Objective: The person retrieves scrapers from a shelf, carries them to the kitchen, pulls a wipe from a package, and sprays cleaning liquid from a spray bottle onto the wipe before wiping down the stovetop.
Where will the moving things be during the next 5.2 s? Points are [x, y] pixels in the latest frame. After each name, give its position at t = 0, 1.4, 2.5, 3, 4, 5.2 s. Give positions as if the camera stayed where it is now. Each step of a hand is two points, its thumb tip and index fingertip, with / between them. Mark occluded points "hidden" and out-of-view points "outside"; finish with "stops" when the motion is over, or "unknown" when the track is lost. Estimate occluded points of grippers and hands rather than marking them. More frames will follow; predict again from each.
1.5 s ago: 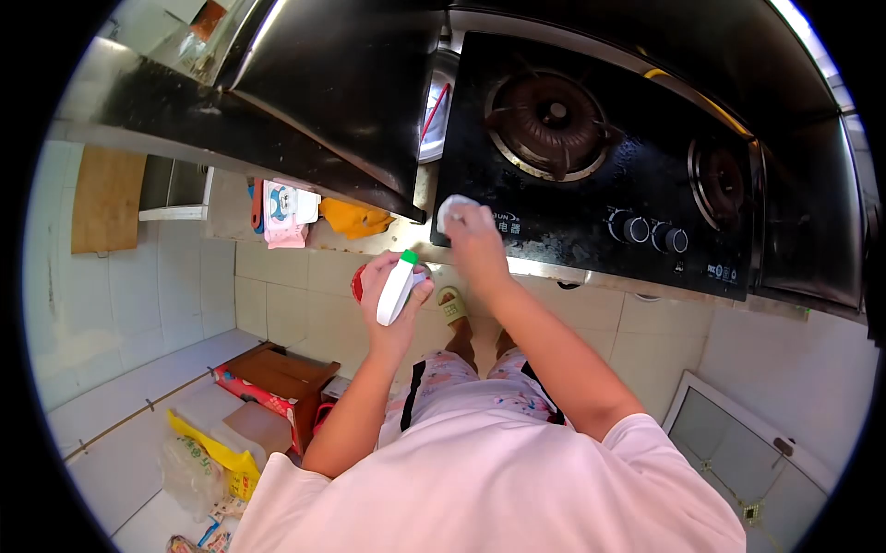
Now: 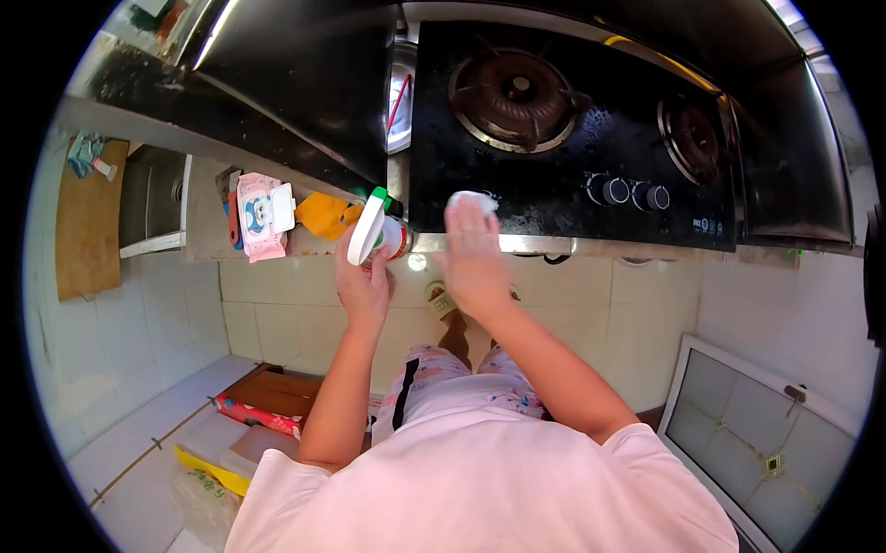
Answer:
white spray bottle with green nozzle: [378, 232] [347, 233] [273, 215] stops
white wet wipe: [471, 205] [388, 271] [291, 286] [240, 250] [330, 256] [448, 209]
red-handled scraper: [233, 205] [233, 205] [216, 206] [216, 206] [209, 214] [209, 214]
left hand: [387, 252]/[361, 228] [372, 251]/[331, 224] [227, 245]/[218, 233] [221, 238]/[216, 228] [279, 251]/[262, 238] [455, 268]/[450, 232]
right hand: [435, 256]/[454, 207] [393, 262]/[383, 260] [295, 273]/[291, 270] [241, 242]/[239, 241] [341, 247]/[338, 239] [435, 249]/[438, 205]

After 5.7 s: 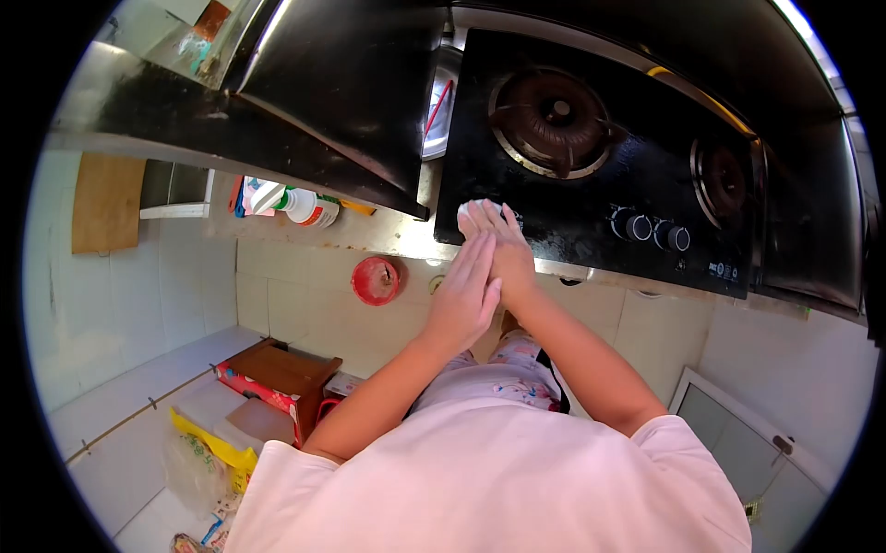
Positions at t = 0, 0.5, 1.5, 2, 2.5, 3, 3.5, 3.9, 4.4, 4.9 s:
white wet wipe: [472, 214] [454, 212] [452, 230] [505, 232] [530, 225] [514, 195] [507, 186] [512, 191] [520, 191] [505, 184]
left hand: [497, 282]/[491, 238] [485, 268]/[473, 229] [482, 292]/[477, 248] [517, 301]/[526, 261] [536, 301]/[549, 262] [530, 269]/[535, 228] [521, 256]/[529, 214] [525, 260]/[532, 216] [536, 266]/[544, 223] [517, 255]/[521, 212]
right hand: [466, 249]/[458, 213] [451, 246]/[443, 209] [447, 265]/[439, 230] [488, 264]/[490, 228] [512, 254]/[517, 220] [500, 223]/[510, 190] [493, 214]/[501, 179] [502, 218]/[508, 185] [509, 222]/[516, 185] [495, 214]/[499, 180]

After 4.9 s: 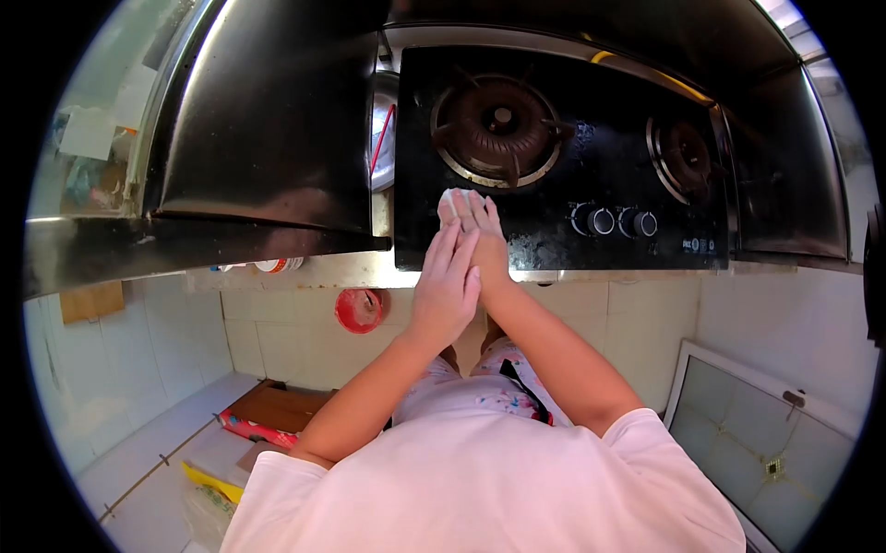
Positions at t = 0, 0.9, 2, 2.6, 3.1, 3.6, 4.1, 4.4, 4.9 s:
white wet wipe: [455, 203] [438, 201] [406, 193] [410, 192] [398, 200] [401, 219] [405, 231] [395, 234] [410, 243]
left hand: [476, 274]/[472, 231] [482, 255]/[468, 215] [453, 253]/[439, 214] [454, 258]/[438, 221] [445, 257]/[421, 217] [450, 259]/[428, 225] [450, 270]/[433, 236] [436, 275]/[418, 243] [449, 284]/[434, 251]
right hand: [450, 235]/[449, 201] [447, 230]/[431, 196] [417, 220]/[400, 190] [418, 223]/[400, 187] [408, 229]/[391, 195] [413, 251]/[390, 221] [419, 265]/[395, 235] [408, 266]/[385, 237] [423, 276]/[402, 248]

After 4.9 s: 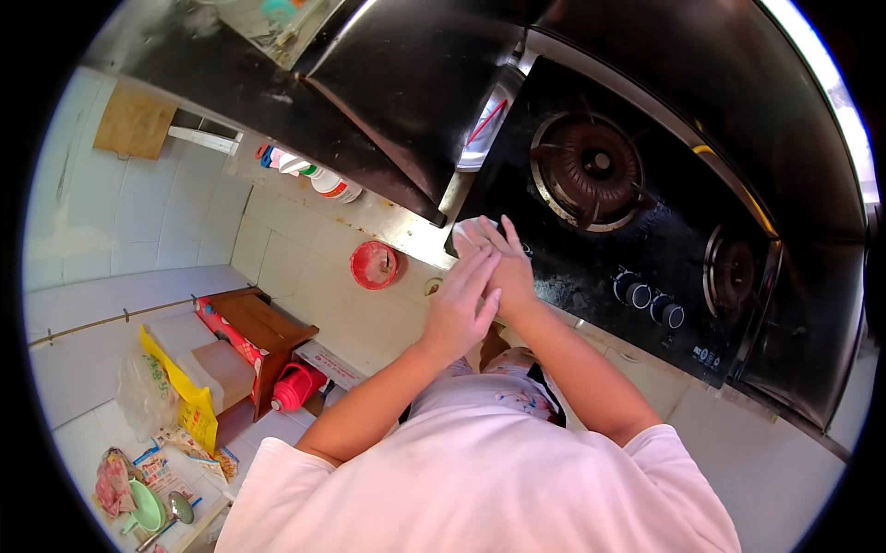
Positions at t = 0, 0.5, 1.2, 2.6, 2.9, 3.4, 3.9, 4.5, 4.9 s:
white wet wipe: [469, 232] [479, 233] [489, 218] [494, 231] [517, 236] [479, 227] [531, 278] [554, 290] [566, 289]
left hand: [492, 288]/[494, 252] [496, 296]/[501, 258] [496, 288]/[502, 250] [480, 303]/[497, 268] [497, 309]/[517, 277] [466, 300]/[480, 267] [515, 349]/[539, 323] [529, 358]/[555, 334] [542, 353]/[571, 328]
right hand: [467, 268]/[460, 234] [473, 263]/[469, 229] [478, 247]/[482, 211] [474, 261]/[486, 224] [493, 264]/[511, 229] [457, 256]/[464, 219] [503, 305]/[522, 272] [524, 311]/[544, 283] [539, 307]/[559, 279]

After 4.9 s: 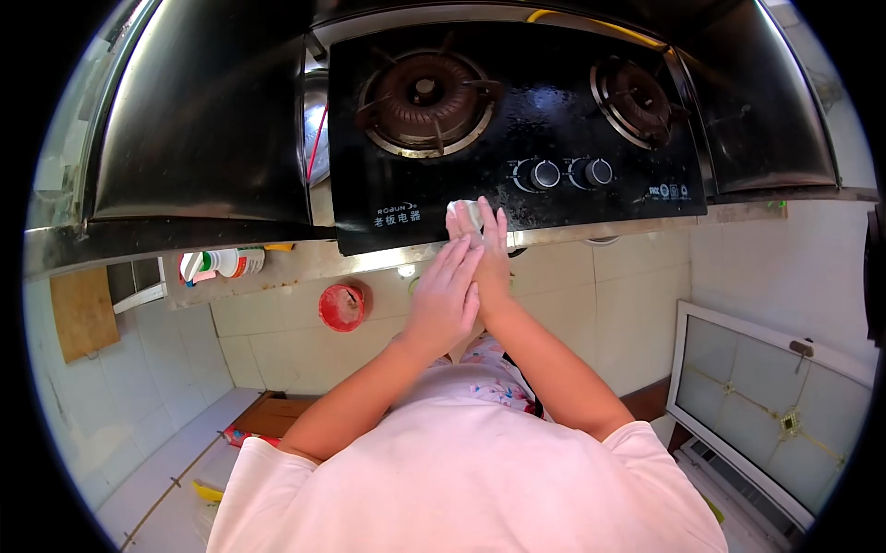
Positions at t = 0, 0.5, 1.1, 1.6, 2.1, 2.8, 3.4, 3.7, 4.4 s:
white wet wipe: [462, 216] [460, 219] [475, 217] [482, 185] [472, 172] [465, 172] [432, 175] [421, 171] [415, 176]
left hand: [472, 287]/[480, 247] [477, 287]/[483, 246] [497, 292]/[514, 251] [489, 259]/[501, 218] [480, 242]/[485, 197] [473, 245]/[480, 200] [443, 242]/[449, 199] [434, 241]/[437, 199] [434, 243]/[439, 200]
right hand: [451, 248]/[448, 211] [452, 252]/[448, 216] [467, 242]/[468, 211] [469, 217]/[469, 186] [463, 204]/[458, 172] [456, 207]/[450, 173] [426, 210]/[418, 174] [416, 208]/[412, 170] [412, 210]/[406, 172]

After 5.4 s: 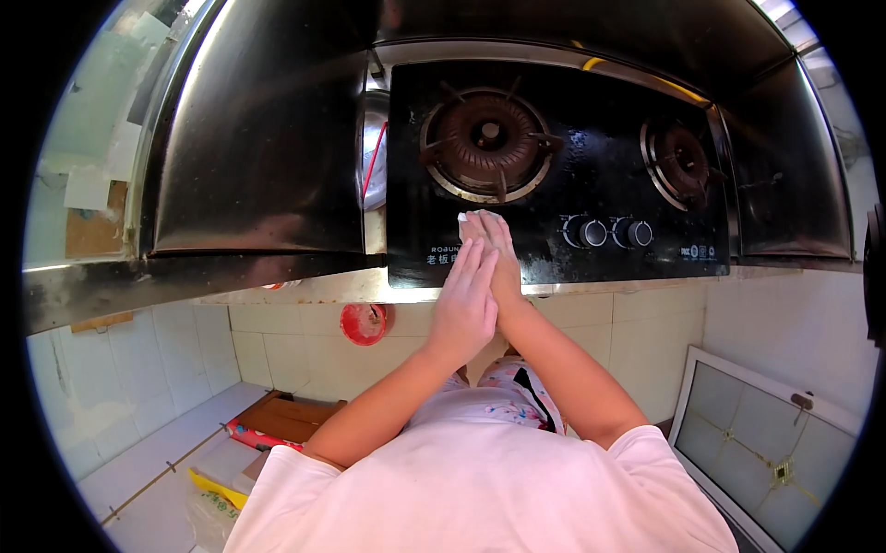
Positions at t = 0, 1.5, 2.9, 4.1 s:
white wet wipe: [469, 223] [515, 245] [524, 259] [510, 267]
left hand: [486, 294]/[495, 253] [522, 316]/[532, 278] [532, 307]/[545, 273] [494, 338]/[516, 304]
right hand: [464, 253]/[462, 220] [490, 283]/[499, 240] [529, 288]/[531, 256] [498, 309]/[497, 272]

